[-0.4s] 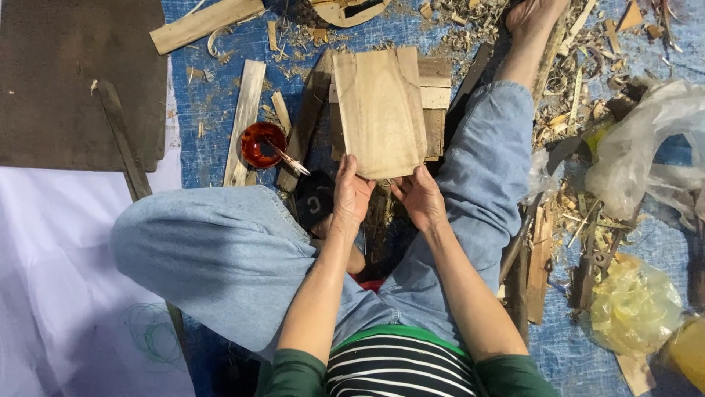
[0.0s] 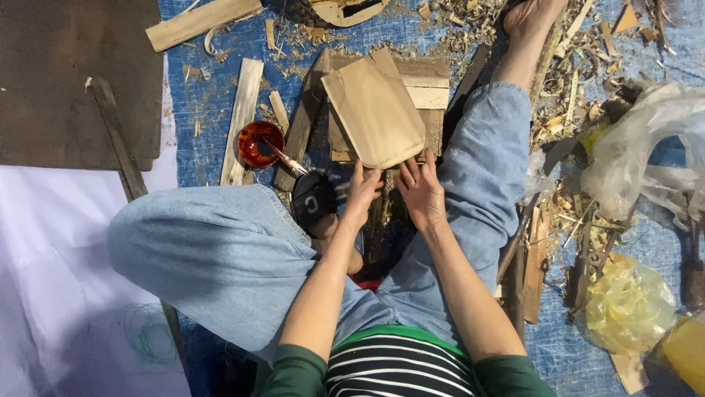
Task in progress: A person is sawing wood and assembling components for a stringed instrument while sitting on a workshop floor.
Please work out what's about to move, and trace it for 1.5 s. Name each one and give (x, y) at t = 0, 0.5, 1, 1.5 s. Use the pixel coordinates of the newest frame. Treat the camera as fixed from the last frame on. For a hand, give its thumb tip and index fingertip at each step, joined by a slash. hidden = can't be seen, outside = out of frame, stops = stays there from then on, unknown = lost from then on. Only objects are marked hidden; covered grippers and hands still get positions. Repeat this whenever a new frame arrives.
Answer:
left hand: (379, 167)/(357, 158) (381, 190)/(371, 164) (376, 207)/(373, 199) (384, 200)/(379, 189)
right hand: (425, 162)/(430, 148) (401, 176)/(404, 162) (401, 177)/(396, 169) (498, 186)/(502, 173)

